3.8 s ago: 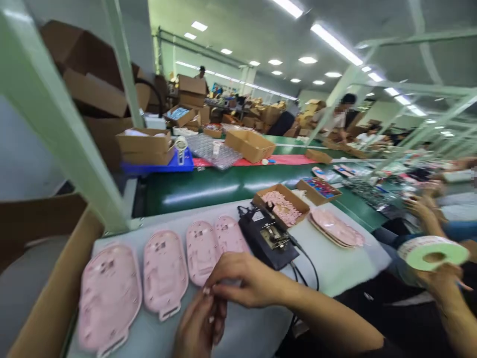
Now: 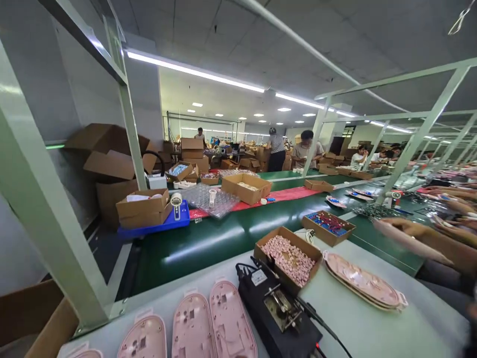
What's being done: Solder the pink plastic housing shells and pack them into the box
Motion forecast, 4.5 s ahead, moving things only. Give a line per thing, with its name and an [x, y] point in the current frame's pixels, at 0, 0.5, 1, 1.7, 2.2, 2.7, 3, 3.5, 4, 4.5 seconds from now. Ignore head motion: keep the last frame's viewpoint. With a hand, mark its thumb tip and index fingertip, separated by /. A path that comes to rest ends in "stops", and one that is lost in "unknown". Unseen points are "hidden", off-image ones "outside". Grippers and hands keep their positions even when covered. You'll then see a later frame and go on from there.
small pink plastic piece: hidden outside outside [241, 309] [224, 296] [230, 296] [229, 295] hidden hidden hidden

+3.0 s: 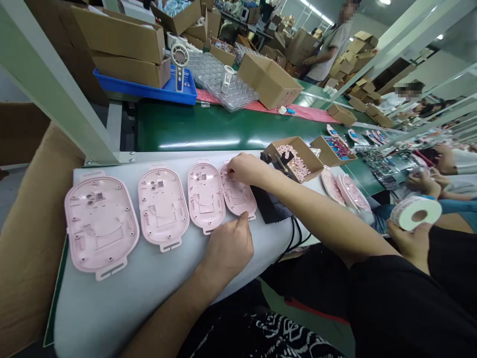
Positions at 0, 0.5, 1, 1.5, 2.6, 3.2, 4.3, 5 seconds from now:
left hand: [242, 226]/[245, 209] [219, 207]/[208, 187] [197, 213]/[199, 195] [210, 240]/[222, 223] [214, 232]/[220, 218] [135, 224]/[173, 203] [164, 237]/[170, 229] [138, 208]/[154, 197]
right hand: [233, 173]/[231, 174] [220, 201]/[212, 198] [208, 189]/[200, 185] [201, 174]/[195, 175] [204, 179]/[204, 183] [173, 217]/[168, 213] [160, 184]/[160, 189] [159, 181]/[145, 177]

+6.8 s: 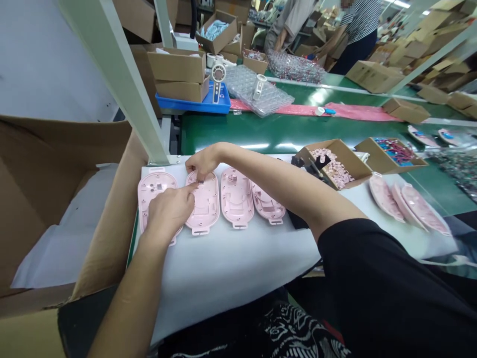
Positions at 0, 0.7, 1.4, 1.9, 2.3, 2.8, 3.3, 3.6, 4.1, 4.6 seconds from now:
left hand: [186, 195]/[197, 186] [120, 190]/[153, 180] [151, 215]/[152, 208] [154, 213]/[151, 204] [160, 211]/[154, 196] [158, 208]/[155, 195] [220, 197]/[232, 166] [264, 213]/[262, 195] [261, 211]/[268, 210] [266, 227]/[276, 224]
right hand: [203, 182]/[194, 177] [156, 222]/[161, 216] [143, 188]/[144, 193] [143, 183]/[143, 185] [154, 187]/[145, 184] [155, 190]/[151, 186] [274, 193]/[255, 189] [354, 152]/[353, 136] [342, 189]/[331, 179] unknown

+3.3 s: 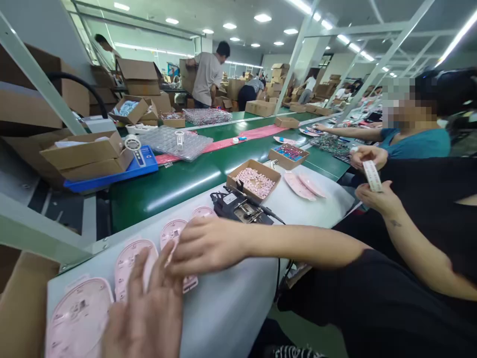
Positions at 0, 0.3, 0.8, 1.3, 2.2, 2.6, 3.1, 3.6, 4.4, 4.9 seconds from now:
soldering iron: [265, 210] [265, 210] [261, 208] [260, 218] [259, 242] [258, 242] [257, 241] [228, 240] [224, 237] [222, 237]
left hand: [123, 304]/[143, 251] [203, 272]/[199, 251] [212, 263]/[219, 257] [220, 278]/[228, 270] [221, 276]/[228, 270] [221, 277]/[228, 270] [221, 277]/[228, 270] [195, 294]/[189, 268] [188, 290]/[192, 278] [188, 291]/[192, 279]
right hand: [188, 260]/[172, 263] [253, 180]/[249, 168] [263, 208]/[255, 202] unknown

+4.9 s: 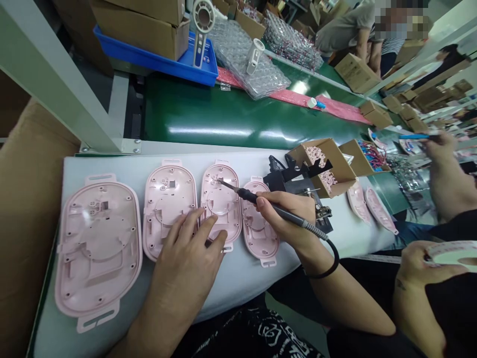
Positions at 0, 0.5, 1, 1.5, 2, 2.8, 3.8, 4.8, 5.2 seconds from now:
soldering iron: [273, 208] [270, 209] [242, 214] [229, 209] [227, 210] [225, 204] [145, 227] [207, 238] [346, 199]
left hand: [217, 243]/[224, 233] [217, 245]/[223, 234] [223, 249]/[225, 234] [224, 249]/[226, 232] [226, 248]/[228, 231] [226, 250]/[226, 235] [135, 287]/[115, 254] unknown
right hand: [259, 199]/[256, 200] [255, 199]/[254, 203] [224, 206]/[228, 207] [214, 204]/[216, 207] [211, 206]/[213, 208] [206, 197]/[212, 197] [114, 226]/[140, 230] [213, 264]/[212, 220] [341, 200]/[327, 190]

